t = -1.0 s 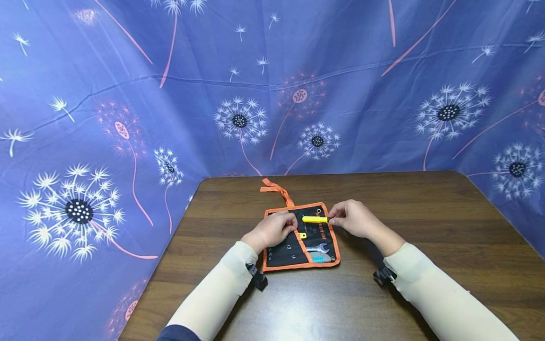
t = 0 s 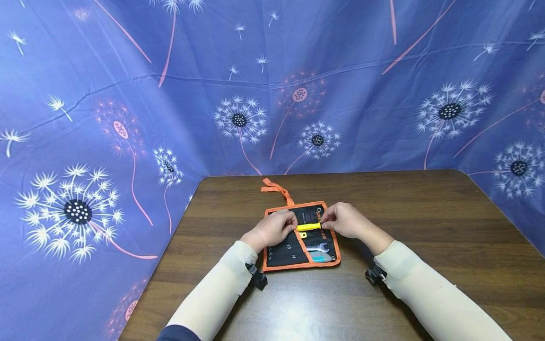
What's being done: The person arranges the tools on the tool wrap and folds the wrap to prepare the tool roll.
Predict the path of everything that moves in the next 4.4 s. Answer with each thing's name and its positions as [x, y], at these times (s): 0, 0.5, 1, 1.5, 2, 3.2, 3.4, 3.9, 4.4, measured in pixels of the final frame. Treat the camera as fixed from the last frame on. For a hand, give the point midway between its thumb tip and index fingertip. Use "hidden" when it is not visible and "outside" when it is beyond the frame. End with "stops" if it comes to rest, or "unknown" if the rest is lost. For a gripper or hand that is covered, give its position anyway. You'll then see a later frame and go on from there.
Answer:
yellow-handled screwdriver: [316, 226] [315, 226] [314, 228] [314, 228] [313, 227] [309, 229] [307, 230] [305, 230] [300, 231]
right hand: [327, 226] [325, 226] [325, 229] [325, 229] [323, 227] [319, 230] [317, 231] [314, 232] [307, 233]

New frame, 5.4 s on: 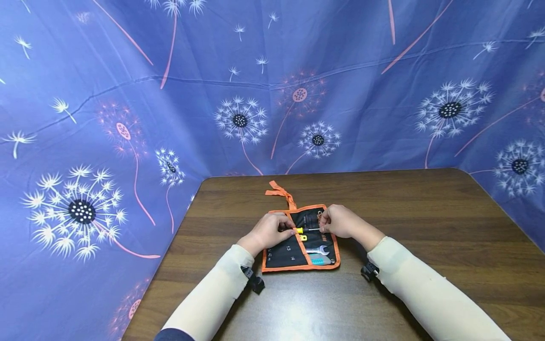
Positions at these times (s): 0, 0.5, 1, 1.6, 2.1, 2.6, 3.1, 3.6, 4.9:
right hand: [328, 231] [322, 231] [315, 234] [314, 234] [314, 235] [327, 229] [352, 227] [371, 227] [383, 235]

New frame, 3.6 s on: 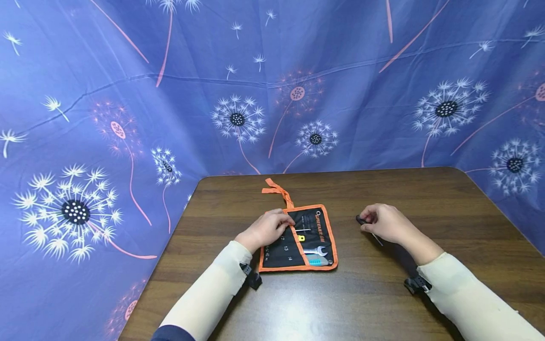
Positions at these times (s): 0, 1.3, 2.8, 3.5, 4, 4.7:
black-handled screwdriver: [366, 226] [369, 227] [358, 215] [337, 211] [321, 212] [310, 216]
right hand: [368, 226] [380, 234] [370, 220] [348, 215] [333, 214] [321, 218]

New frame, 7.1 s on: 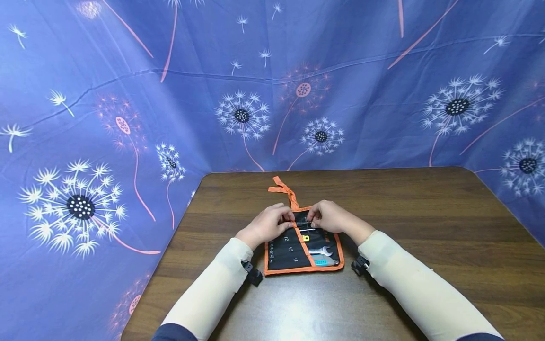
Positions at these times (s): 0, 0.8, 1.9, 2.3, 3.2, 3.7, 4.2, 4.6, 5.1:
right hand: [316, 225] [317, 223] [306, 226] [307, 225] [315, 224] [310, 224] [304, 225] [304, 226] [307, 233]

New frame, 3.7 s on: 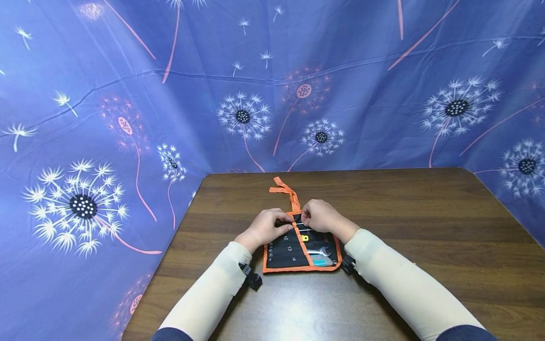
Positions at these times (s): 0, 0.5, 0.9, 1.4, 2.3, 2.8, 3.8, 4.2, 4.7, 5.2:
black tool wrap with orange trim: [302, 242] [300, 242] [301, 242] [302, 242] [307, 241] [316, 230] stops
black-handled screwdriver: [301, 224] hidden hidden hidden [322, 219] stops
left hand: [299, 226] [299, 226] [299, 226] [298, 230] [302, 246] [306, 237] [304, 239] [299, 252] [298, 249] [296, 240]
right hand: [310, 225] [305, 225] [305, 226] [308, 233] [335, 251] [343, 241] [347, 242] [352, 257] [355, 256] [355, 245]

